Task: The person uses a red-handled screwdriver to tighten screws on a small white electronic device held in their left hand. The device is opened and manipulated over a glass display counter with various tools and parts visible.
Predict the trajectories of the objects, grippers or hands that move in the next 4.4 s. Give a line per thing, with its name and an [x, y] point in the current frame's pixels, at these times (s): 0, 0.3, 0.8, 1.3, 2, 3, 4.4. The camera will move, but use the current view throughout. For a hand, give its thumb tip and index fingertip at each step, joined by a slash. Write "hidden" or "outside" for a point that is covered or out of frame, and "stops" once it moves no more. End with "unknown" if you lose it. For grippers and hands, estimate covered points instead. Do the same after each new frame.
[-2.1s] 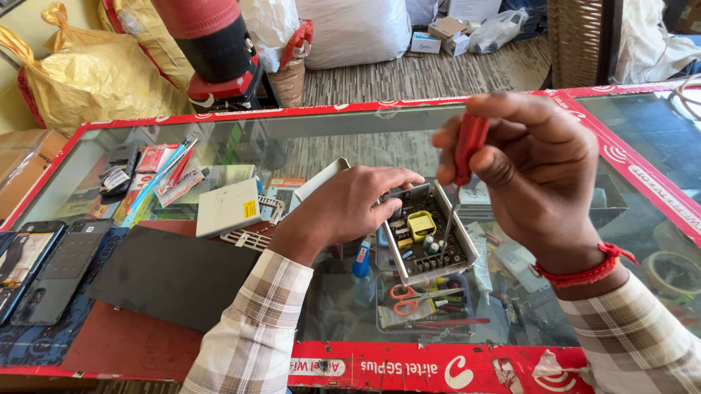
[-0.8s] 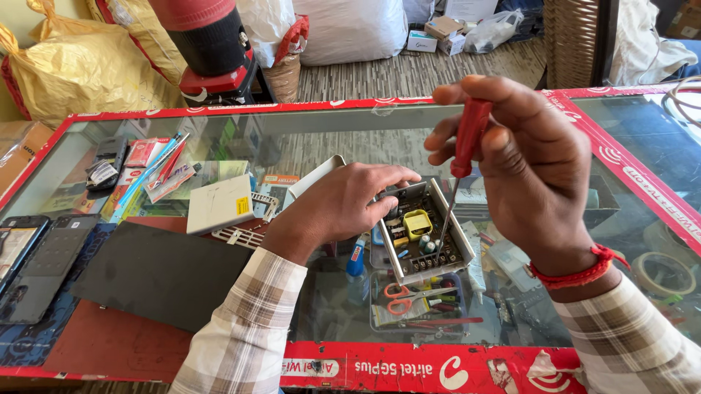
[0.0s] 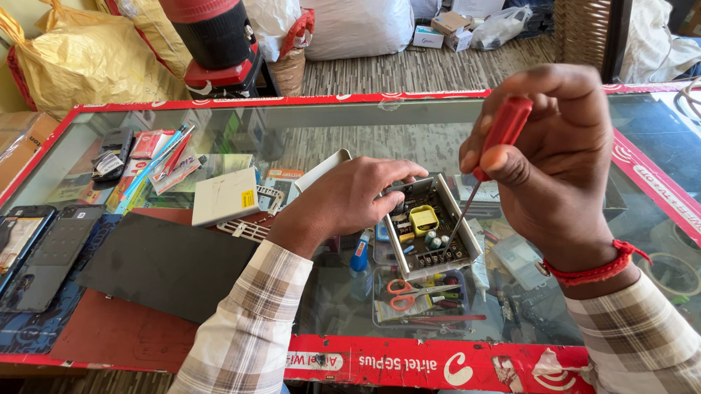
red-handled screwdriver: [484, 170] [478, 171] [500, 168] [488, 167] [473, 172] [478, 171] [499, 151]
right hand: [493, 163]/[514, 101] [527, 146]/[496, 105] [520, 152]/[511, 87] [517, 149]/[503, 89] [496, 157]/[500, 101] [471, 172]/[496, 107] [502, 121]/[547, 57]

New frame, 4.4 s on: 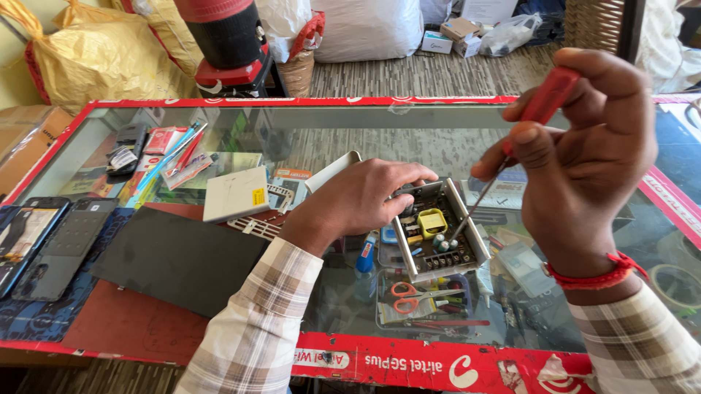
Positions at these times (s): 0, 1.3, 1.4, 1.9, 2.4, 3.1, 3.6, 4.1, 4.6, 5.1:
red-handled screwdriver: [510, 156] [487, 166] [484, 170] [481, 176] [494, 167] [480, 175] [485, 174] [478, 178] [477, 174] [483, 174]
right hand: [514, 127]/[561, 66] [482, 159]/[525, 94] [490, 164]/[524, 94] [480, 171]/[540, 86] [491, 149]/[531, 89] [511, 163]/[520, 103] [505, 157]/[518, 106] [491, 166]/[507, 106] [480, 171]/[506, 107] [480, 173]/[511, 105]

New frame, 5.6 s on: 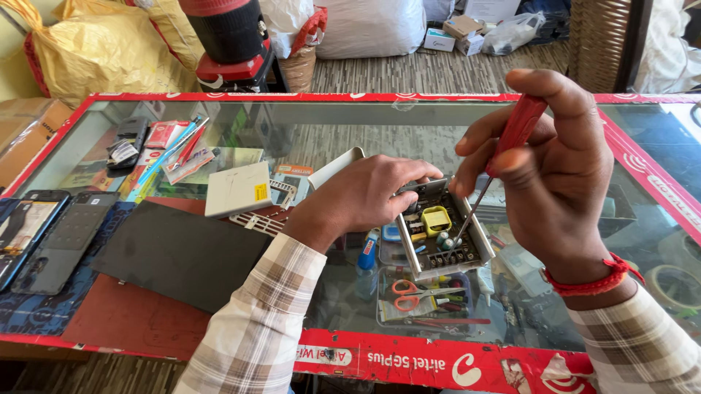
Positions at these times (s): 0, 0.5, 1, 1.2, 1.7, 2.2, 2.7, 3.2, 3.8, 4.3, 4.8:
right hand: [513, 156]/[519, 73] [513, 152]/[546, 105] [517, 162]/[527, 97] [514, 156]/[534, 106] [509, 161]/[529, 92] [523, 167]/[522, 101] [517, 169]/[525, 114] [494, 170]/[510, 101] [492, 171]/[537, 114] [479, 175]/[513, 101] [474, 167]/[525, 84]

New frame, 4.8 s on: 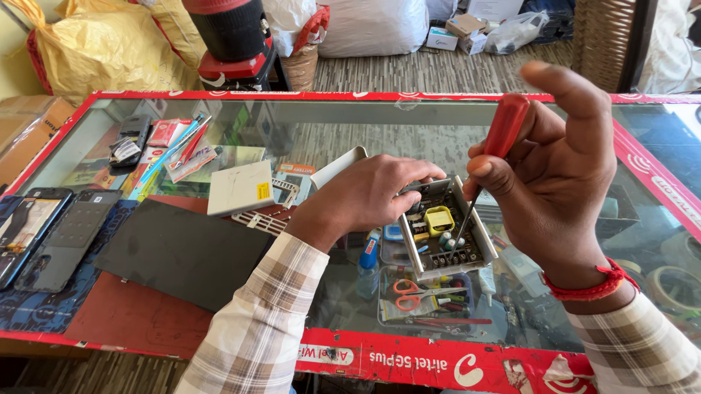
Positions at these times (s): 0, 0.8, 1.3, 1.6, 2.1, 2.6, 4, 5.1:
red-handled screwdriver: [487, 167] [491, 172] [511, 156] [501, 163] [498, 164] [484, 168] [479, 165] [484, 173]
right hand: [478, 167]/[529, 84] [495, 163]/[532, 98] [525, 139]/[564, 73] [512, 151]/[542, 84] [509, 154]/[536, 84] [507, 164]/[521, 88] [508, 167]/[517, 100] [508, 157]/[521, 97]

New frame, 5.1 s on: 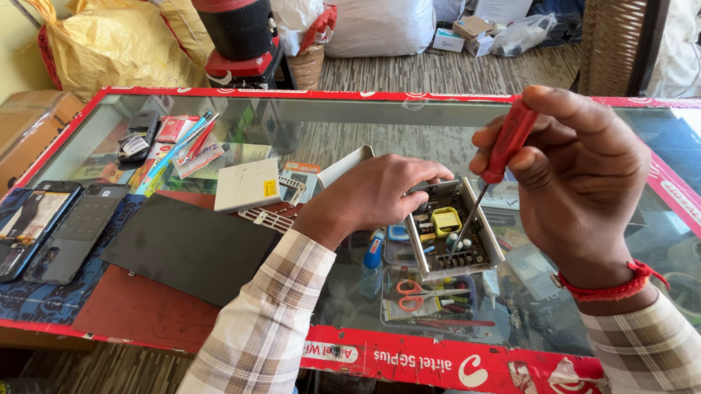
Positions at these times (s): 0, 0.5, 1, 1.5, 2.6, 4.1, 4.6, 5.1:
red-handled screwdriver: [493, 174] [500, 173] [500, 173] [495, 164] [508, 170] [519, 178] [458, 177] [482, 171]
left hand: [426, 199]/[448, 173] [428, 201]/[448, 175] [428, 201]/[450, 174] [425, 200]/[438, 197] [427, 208]/[427, 199] [425, 210]/[426, 199] [431, 210]/[413, 192] [427, 212]/[427, 198]
right hand: [517, 158]/[532, 98] [504, 175]/[542, 112] [513, 174]/[531, 93] [490, 140]/[519, 82] [565, 73]/[522, 135] [562, 106]/[570, 178] [469, 102]/[447, 163] [512, 68]/[507, 146]

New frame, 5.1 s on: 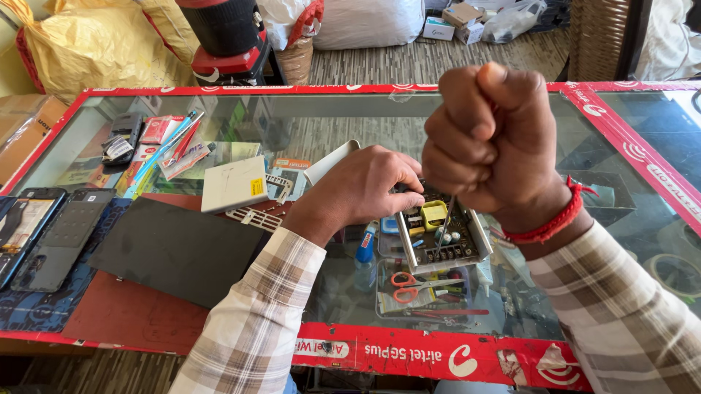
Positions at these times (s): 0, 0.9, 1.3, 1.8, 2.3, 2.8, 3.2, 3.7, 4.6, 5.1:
red-handled screwdriver: [466, 162] [450, 155] [462, 166] [470, 162] [472, 157] [458, 163] [504, 180] [459, 155] [469, 161] [461, 173]
left hand: [417, 204]/[416, 191] [420, 198]/[417, 191] [426, 266]/[433, 245] [425, 259]/[430, 251] [425, 260]/[428, 251] [427, 259]/[431, 252] [427, 258]/[434, 251] [425, 260]/[426, 252] [454, 246]/[442, 229] [453, 250]/[445, 237]
right hand: [491, 57]/[490, 136] [469, 94]/[426, 88] [508, 112]/[473, 97] [508, 127]/[489, 96] [451, 116]/[489, 78] [497, 126]/[460, 119] [546, 142]/[540, 145] [486, 116]/[466, 93] [527, 105]/[480, 91] [498, 142]/[478, 87]

